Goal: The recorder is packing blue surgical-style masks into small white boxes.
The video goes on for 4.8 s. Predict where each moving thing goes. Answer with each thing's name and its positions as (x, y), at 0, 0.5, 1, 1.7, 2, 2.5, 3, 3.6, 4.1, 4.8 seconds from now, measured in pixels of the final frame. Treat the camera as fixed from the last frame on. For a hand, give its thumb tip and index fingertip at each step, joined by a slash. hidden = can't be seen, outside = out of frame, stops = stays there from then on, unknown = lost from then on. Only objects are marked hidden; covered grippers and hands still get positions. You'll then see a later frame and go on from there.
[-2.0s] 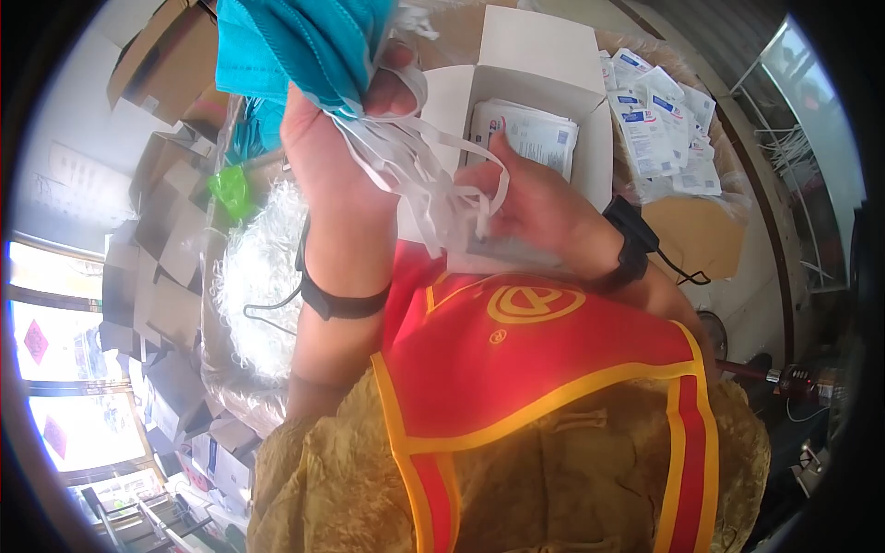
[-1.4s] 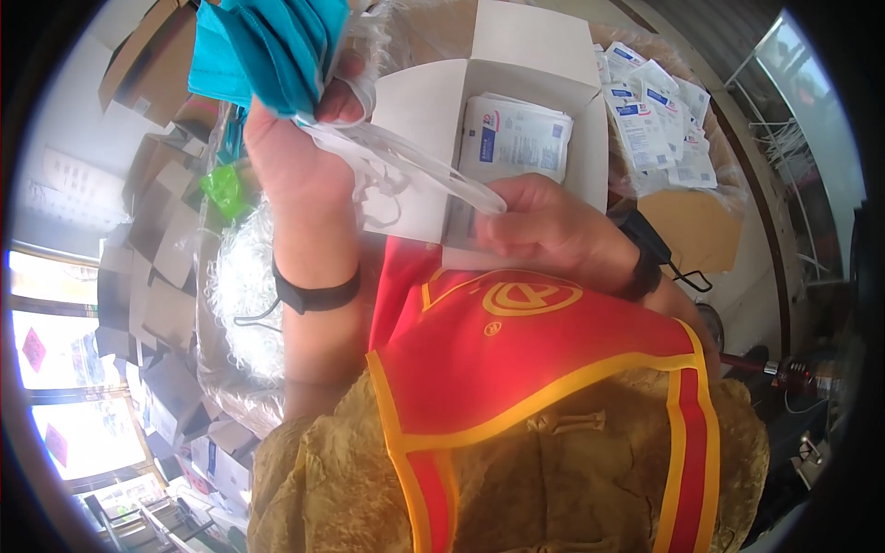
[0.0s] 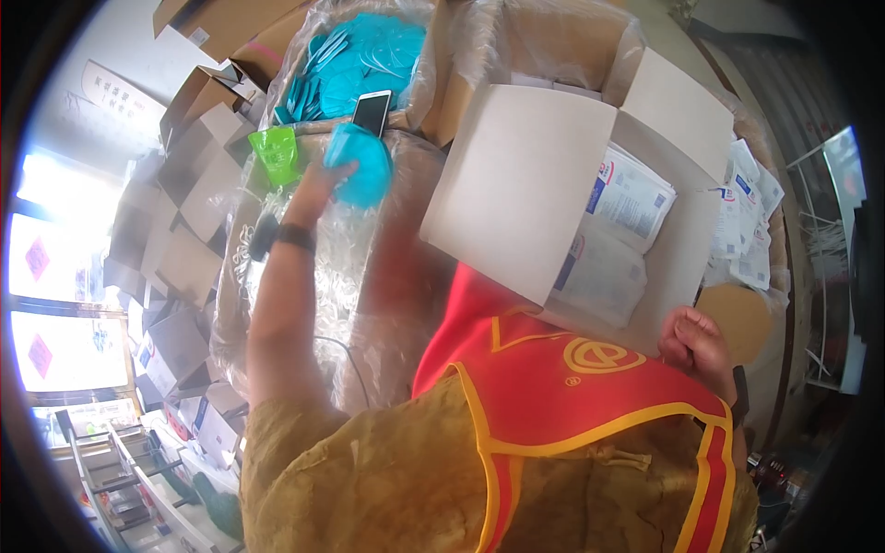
stack of blue masks: (359, 163) (362, 132) (354, 137) (323, 152) (337, 162) (340, 164) (286, 186) (309, 78) (547, 5) (552, 48)
left hand: (356, 166)/(346, 151) (360, 133)/(364, 138) (351, 139)/(351, 140) (325, 155)/(330, 156) (332, 160)/(342, 154) (334, 164)/(345, 154) (288, 189)/(290, 167) (318, 71)/(370, 49) (541, 22)/(624, 54) (533, 39)/(614, 66)
right hand: (679, 319)/(669, 335) (667, 298)/(658, 309) (666, 298)/(656, 309) (400, 132)/(389, 135) (390, 145)/(377, 146) (387, 152)/(372, 153) (383, 153)/(377, 158) (620, 184)/(599, 229) (662, 273)/(614, 306) (638, 291)/(609, 303)

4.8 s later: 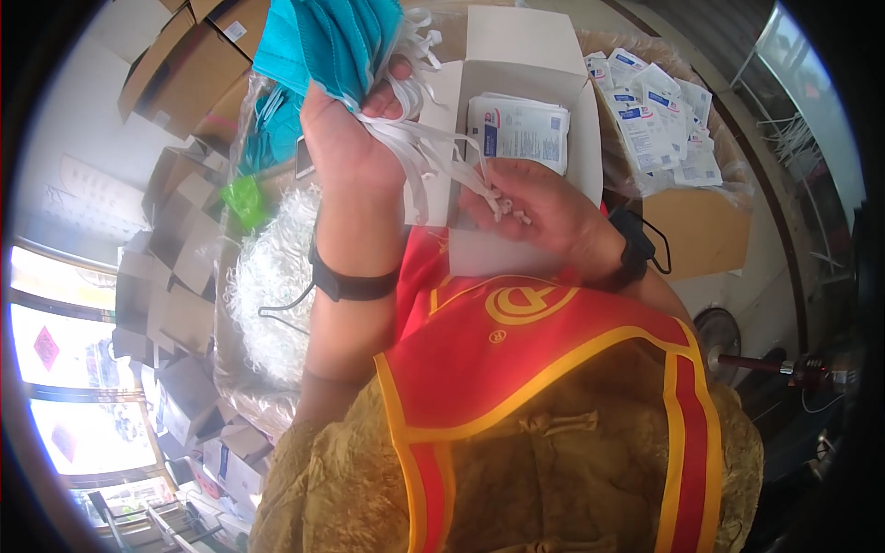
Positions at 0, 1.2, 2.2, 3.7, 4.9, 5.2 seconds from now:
stack of blue masks: (329, 48) (352, 61) (264, 140) (304, 44) (474, 172) (461, 264)
left hand: (320, 50)/(370, 36) (334, 51)/(384, 49) (251, 145)/(256, 125) (311, 43)/(339, 32) (456, 176)/(454, 118) (429, 258)/(447, 209)
right hand: (484, 176)/(468, 198) (540, 179)/(525, 204) (646, 185)/(646, 220) (485, 192)/(483, 222) (543, 209)/(543, 230) (581, 258)/(584, 267)

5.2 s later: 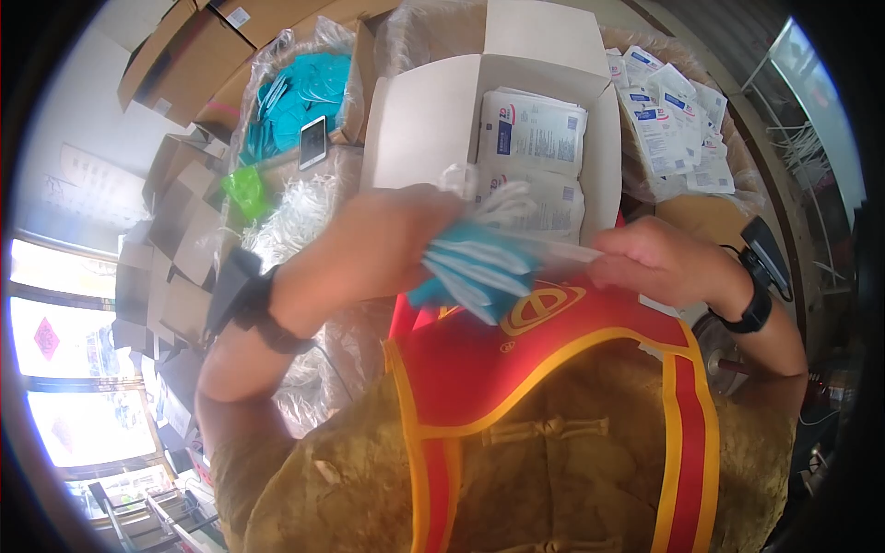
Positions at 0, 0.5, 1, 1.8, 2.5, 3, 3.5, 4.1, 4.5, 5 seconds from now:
stack of blue masks: (473, 272) (377, 216) (367, 162) (548, 215) (645, 168) (592, 174) (568, 178) (558, 184) (541, 178) (518, 143)
left hand: (439, 264)/(460, 214) (353, 218)/(355, 187) (351, 155)/(344, 127) (520, 215)/(520, 171) (333, 197)/(335, 186) (316, 161)/(320, 165) (312, 173)/(318, 182) (532, 252)/(517, 151) (494, 193)/(506, 127) (463, 177)/(492, 143)
right hand: (598, 272)/(599, 280) (650, 337)/(643, 350) (699, 318)/(690, 318) (588, 227)/(573, 157) (676, 184)/(670, 143) (618, 177)/(615, 150) (597, 184)/(590, 152) (572, 170)/(568, 142) (550, 132)/(525, 122) (570, 138)/(518, 140)

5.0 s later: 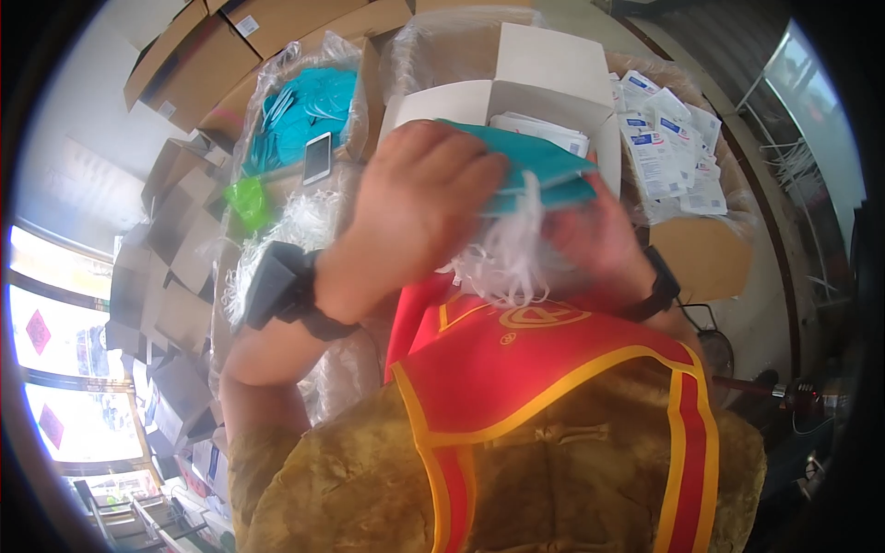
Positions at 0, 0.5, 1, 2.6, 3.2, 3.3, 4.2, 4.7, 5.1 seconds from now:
stack of blue masks: (526, 169) (480, 183) (513, 288) (512, 222) (401, 153) (499, 161) (498, 170) (505, 272) (463, 350)
bunch of white ear straps: hidden hidden hidden (553, 244) (626, 216) (574, 252) (533, 260) (543, 270) (634, 383)
left hand: (474, 201)/(503, 169) (440, 229)/(450, 194) (469, 338)/(473, 329) (479, 279)/(492, 249) (382, 172)/(375, 138) (474, 172)/(469, 146) (432, 175)/(466, 156) (462, 298)/(475, 264) (396, 384)/(402, 375)
right hand: (574, 165)/(524, 166) (532, 248)/(507, 251) (572, 332)/(600, 324) (566, 266)/(587, 257) (624, 203)/(613, 195) (563, 182)/(527, 160) (517, 277)/(505, 284) (561, 289)/(583, 277) (651, 419)/(661, 390)

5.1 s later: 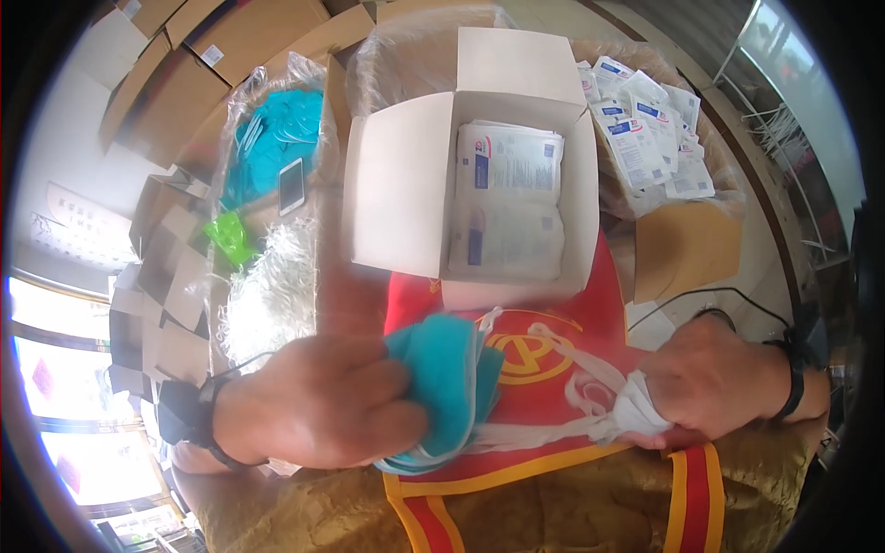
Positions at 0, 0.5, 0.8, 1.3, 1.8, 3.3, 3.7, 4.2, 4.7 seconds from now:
stack of blue masks: (440, 387) (378, 205) (401, 187) (473, 101) (490, 247) (259, 99) hidden hidden hidden
bunch of white ear straps: (622, 401) (638, 210) (599, 169) (493, 214) (535, 203) (595, 256) (569, 227) (464, 210) (334, 262)
left hand: (378, 425)/(381, 419) (338, 237)/(368, 223) (374, 228)/(441, 211) (433, 133)/(474, 111) (496, 268)/(489, 228) (237, 105)/(246, 109) (350, 135)/(350, 137) (459, 229)/(449, 171) (322, 277)/(314, 233)
right hand: (642, 436)/(650, 408) (637, 187)/(628, 189) (613, 143)/(590, 143) (521, 173)/(436, 159) (523, 245)/(511, 205) (595, 245)/(584, 234) (564, 199)/(550, 192) (455, 231)/(440, 222) (427, 324)/(399, 300)

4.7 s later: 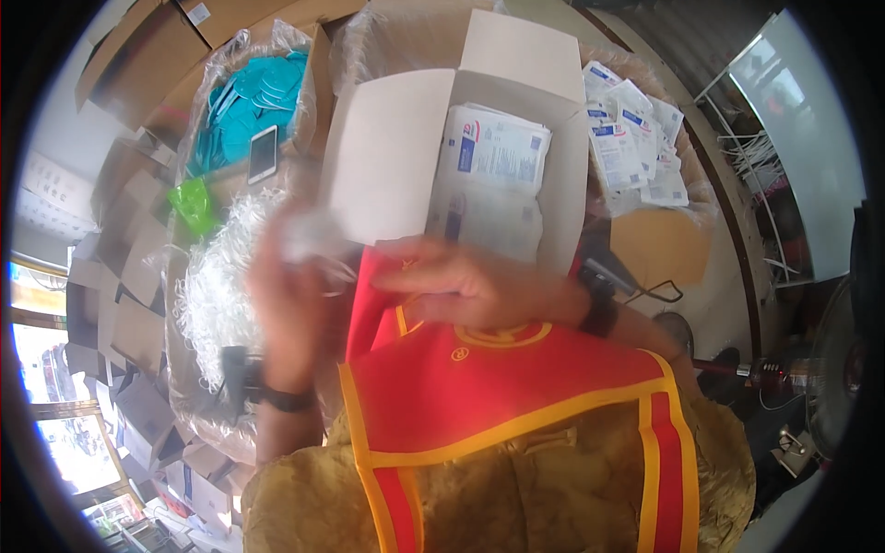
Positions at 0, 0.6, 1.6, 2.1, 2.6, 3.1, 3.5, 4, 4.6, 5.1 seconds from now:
white printed mask packet: (487, 224) (483, 237) (534, 208) (508, 266) (554, 243) (590, 230) (619, 219) stops
single blue mask: hidden hidden (507, 204) (448, 192) (389, 183) (345, 230) (435, 287) (423, 265) (426, 308) (380, 257)
white printed mask packet: hidden hidden hidden hidden (475, 232) (501, 240) (515, 273) (496, 285) (533, 283) (530, 234)
left hand: (298, 254)/(294, 204) (270, 237)/(260, 215) (428, 163)/(435, 183) (463, 274)/(473, 249) (326, 189)/(325, 169) (285, 197)/(291, 182) (469, 213)/(474, 194) (432, 162)/(439, 175) (480, 228)/(481, 216) (410, 155)/(400, 174)
right hand: (414, 311)/(384, 284) (475, 213)/(471, 193) (493, 270)/(497, 267) (529, 243)/(537, 236) (574, 197)/(566, 185) (471, 204)/(478, 189) (488, 219)/(503, 207) (512, 265)/(522, 265) (516, 232)/(527, 225) (531, 308)/(545, 311)

